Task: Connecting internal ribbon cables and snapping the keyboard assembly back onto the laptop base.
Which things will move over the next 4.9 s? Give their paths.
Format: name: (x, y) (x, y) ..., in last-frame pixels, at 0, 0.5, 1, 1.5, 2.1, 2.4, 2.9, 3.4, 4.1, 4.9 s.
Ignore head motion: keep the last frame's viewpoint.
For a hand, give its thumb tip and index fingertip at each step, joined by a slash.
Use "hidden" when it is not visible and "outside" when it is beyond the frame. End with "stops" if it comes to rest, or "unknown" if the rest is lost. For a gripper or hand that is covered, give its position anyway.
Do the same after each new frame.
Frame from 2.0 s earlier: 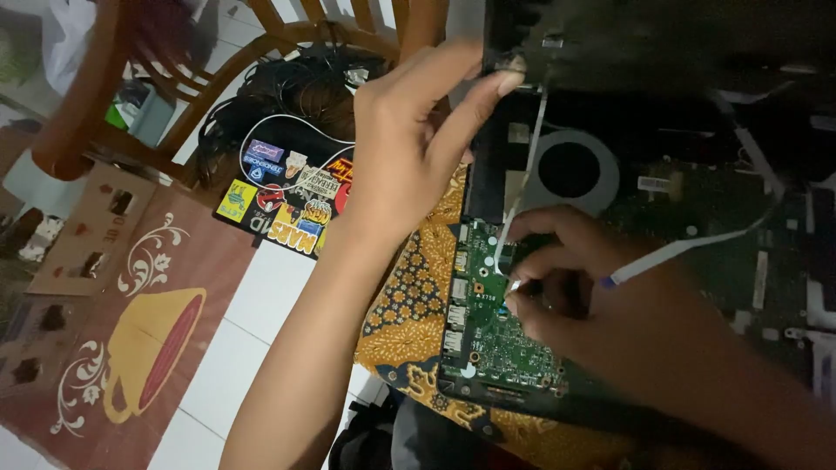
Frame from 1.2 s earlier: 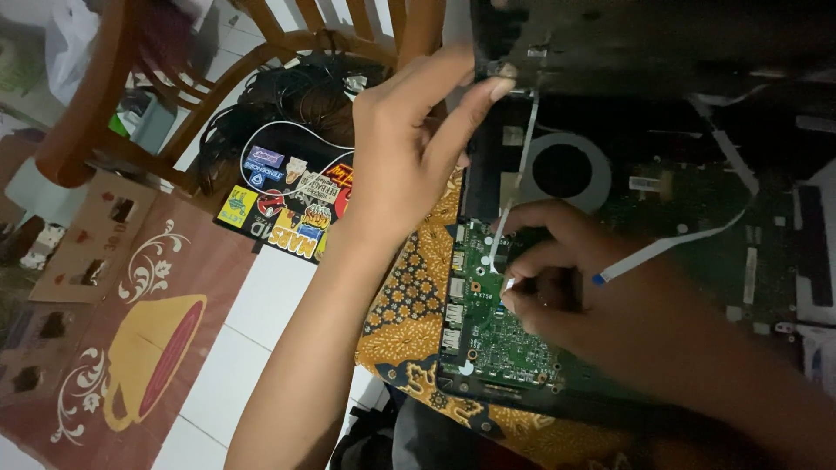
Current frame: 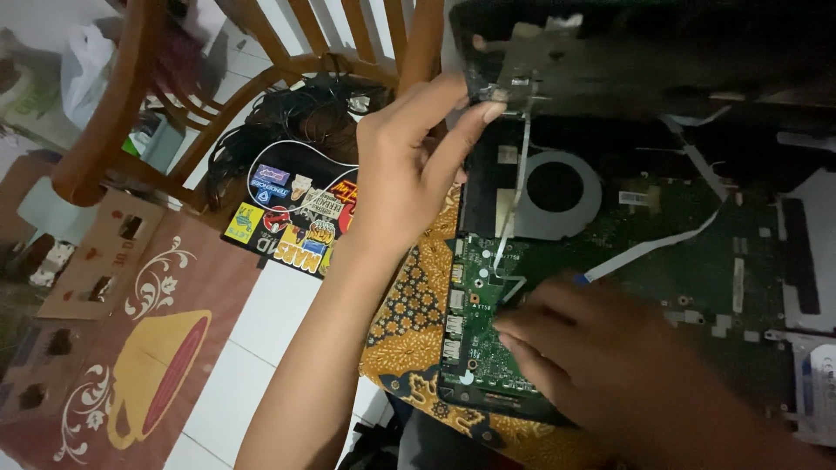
narrow white ribbon cable: (512, 215) (512, 213) (517, 212) (511, 214) (516, 197) (501, 224) (498, 225) (514, 186) stops
right hand: (517, 342)/(506, 334) (536, 302)/(543, 254) (507, 309)/(517, 309) (517, 312)/(509, 277) (505, 311)/(521, 256) (504, 313)/(512, 257) (502, 313)/(510, 254) (499, 324)/(502, 248) (497, 316)/(493, 243) (498, 313)/(488, 252)

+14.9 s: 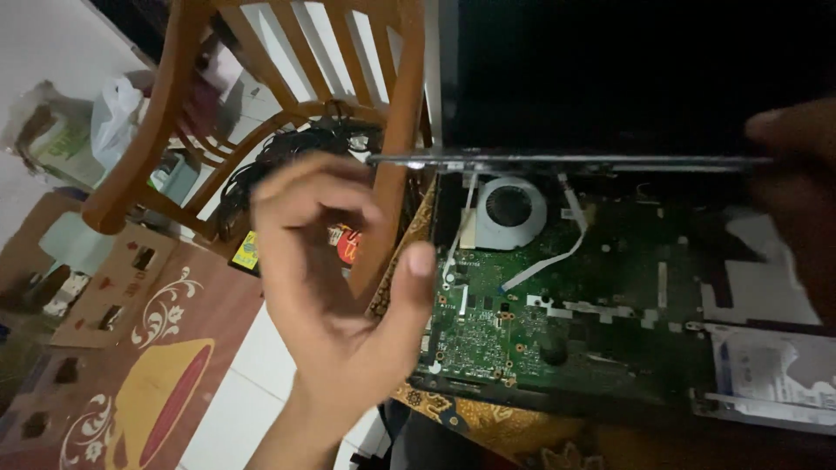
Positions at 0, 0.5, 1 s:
gray laptop keyboard assembly: (601, 163) (628, 202) (634, 224)
left hand: (419, 241)/(370, 207) (551, 351)/(508, 300) (452, 282)/(439, 264)
right hand: (762, 166)/(757, 113) (732, 299)/(760, 233) (723, 326)/(726, 295)

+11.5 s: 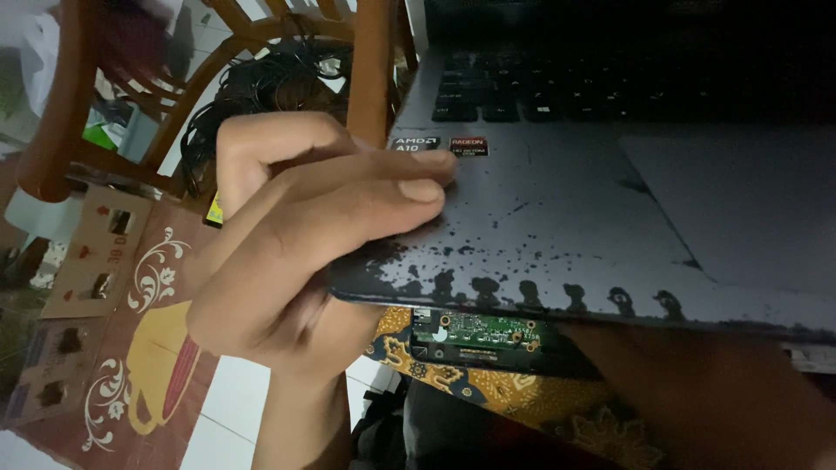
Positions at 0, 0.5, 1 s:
gray laptop keyboard assembly: (679, 176) (697, 180) (700, 188)
left hand: (390, 225)/(434, 194) (390, 224)/(432, 192) (395, 258)/(432, 201)

